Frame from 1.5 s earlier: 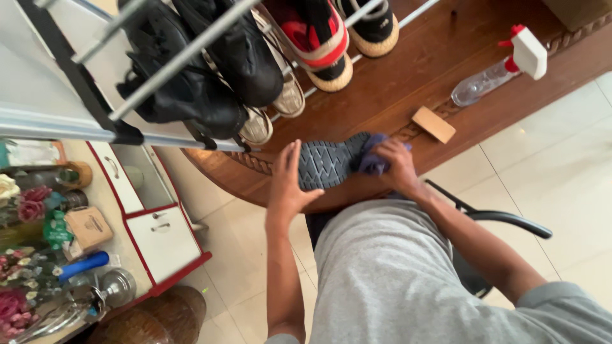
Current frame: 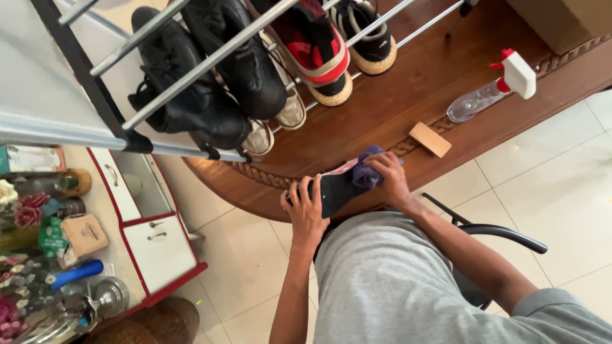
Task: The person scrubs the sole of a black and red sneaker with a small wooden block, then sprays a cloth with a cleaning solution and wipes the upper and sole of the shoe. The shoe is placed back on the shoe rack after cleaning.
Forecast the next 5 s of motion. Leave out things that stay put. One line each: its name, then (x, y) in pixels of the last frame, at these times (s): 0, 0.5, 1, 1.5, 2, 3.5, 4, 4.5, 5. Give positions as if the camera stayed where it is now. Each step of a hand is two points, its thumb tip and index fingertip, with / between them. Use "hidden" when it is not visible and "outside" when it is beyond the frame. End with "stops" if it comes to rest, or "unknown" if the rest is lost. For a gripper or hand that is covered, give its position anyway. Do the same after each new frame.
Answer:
black and red sneaker: (337, 187) (338, 187) (332, 193) (336, 186) (337, 168) (393, 153) (415, 134) (435, 98) (427, 59)
purple-blue cloth: (369, 167) (390, 149) (397, 141) stops
left hand: (328, 216)/(318, 176) (327, 218)/(317, 182) (319, 231)/(298, 195) (322, 227)/(302, 193) (336, 199)/(308, 176) (416, 177)/(383, 135) (448, 150)/(412, 114) (491, 147)/(467, 101) (484, 143)/(482, 98)
right hand: (370, 181)/(365, 164) (391, 162)/(399, 132) (378, 169)/(377, 156) (372, 147)/(353, 159) (375, 170)/(378, 138) (409, 176)/(401, 140) (441, 163)/(413, 131) (486, 167)/(468, 125) (472, 157)/(467, 123)

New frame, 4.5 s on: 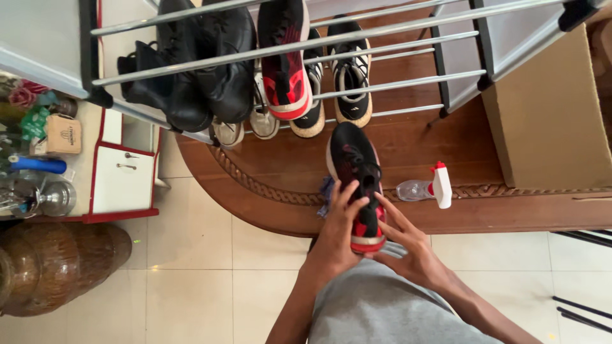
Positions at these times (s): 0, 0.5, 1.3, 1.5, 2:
black and red sneaker: (358, 182) (363, 148) (357, 62) (357, 51) (354, 48)
left hand: (379, 245)/(366, 198) (368, 238)/(365, 201) (361, 147)/(355, 105) (358, 136)/(357, 89) (355, 123)/(356, 78)
right hand: (369, 259)/(368, 217) (363, 245)/(367, 215) (367, 152)/(364, 121) (364, 139)/(365, 106) (373, 127)/(368, 95)

